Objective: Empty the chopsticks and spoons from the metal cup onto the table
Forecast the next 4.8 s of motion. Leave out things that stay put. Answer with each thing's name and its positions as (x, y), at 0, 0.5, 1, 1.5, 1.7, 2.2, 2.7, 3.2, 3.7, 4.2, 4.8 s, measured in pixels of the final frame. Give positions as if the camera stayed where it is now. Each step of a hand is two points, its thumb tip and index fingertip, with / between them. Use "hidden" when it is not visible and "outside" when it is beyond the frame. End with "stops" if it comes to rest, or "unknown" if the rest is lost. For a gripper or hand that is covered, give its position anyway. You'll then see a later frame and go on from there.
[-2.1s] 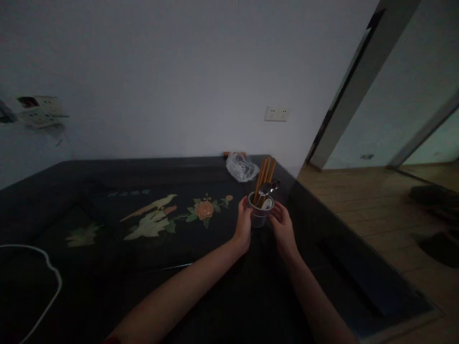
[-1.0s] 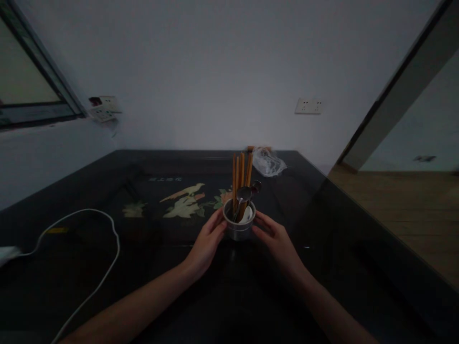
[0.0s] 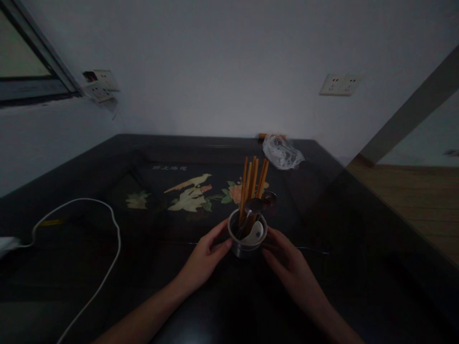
metal cup: (247, 236) (250, 240) (249, 248) stops
bunch of wooden chopsticks: (251, 189) (256, 194) (261, 191) stops
white soup spoon: (255, 233) (256, 238) (254, 242) (254, 242) (254, 242) (254, 242) (249, 233) (264, 231) (261, 260) (230, 233) (227, 224)
left hand: (235, 239)/(236, 218) (234, 242)/(237, 221) (224, 235)/(225, 216) (245, 210)/(252, 210) (241, 223)/(244, 223) (243, 255)/(246, 221) (240, 255)/(244, 218) (246, 229)/(252, 219) (262, 251)/(276, 244) (235, 236)/(244, 219) (236, 226)/(244, 206)
right hand: (264, 250)/(257, 227) (267, 245)/(260, 231) (286, 236)/(277, 233) (259, 227)/(264, 230) (263, 225)/(263, 230) (262, 226)/(259, 226) (258, 220)/(257, 224) (280, 216)/(280, 224) (279, 221)/(272, 229) (270, 197)/(265, 200) (265, 204)/(265, 207)

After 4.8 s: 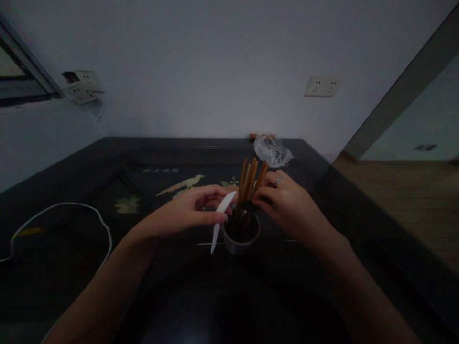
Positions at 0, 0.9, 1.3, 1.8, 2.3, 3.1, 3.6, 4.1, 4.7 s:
white soup spoon: (219, 216) (244, 230) (250, 260) (199, 214) (148, 218) (158, 211) (158, 210) (156, 210) (148, 216)
metal spoon: (247, 208) (255, 216) (261, 221) (217, 190) (162, 207) hidden hidden hidden (165, 208)
metal spoon: (265, 199) (265, 199) (263, 200) (261, 201) (262, 203) (157, 227) (162, 219) (165, 216) (156, 226)
left hand: (229, 220)/(236, 202) (247, 219)/(259, 216) (257, 211)/(272, 229) (212, 186)/(219, 202) (168, 209)/(164, 215) (164, 211)/(166, 205) (155, 210)/(158, 201) (150, 210)/(154, 201) (213, 200)/(215, 186)

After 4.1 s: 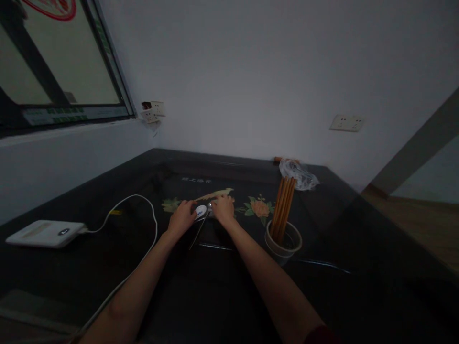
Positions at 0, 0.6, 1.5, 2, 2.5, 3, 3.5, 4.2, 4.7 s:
metal cup: (282, 244) (282, 244) (282, 244) (282, 244) (282, 244) (282, 244) (282, 244) (282, 244) (272, 232)
bunch of wooden chopsticks: (283, 209) (283, 209) (285, 207) (329, 202) (219, 198) (204, 216) (204, 222) stops
left hand: (194, 212)/(197, 205) (261, 208)/(259, 197) (300, 208)/(299, 217) (326, 217)/(331, 227) (229, 185)/(232, 183) (211, 195)/(210, 195) (205, 201)/(204, 194) (254, 232)/(259, 220) (264, 245)/(261, 221)
right hand: (213, 202)/(215, 199) (316, 187)/(312, 180) (291, 196)/(287, 198) (324, 208)/(319, 204) (218, 171)/(215, 177) (208, 188)/(210, 186) unknown

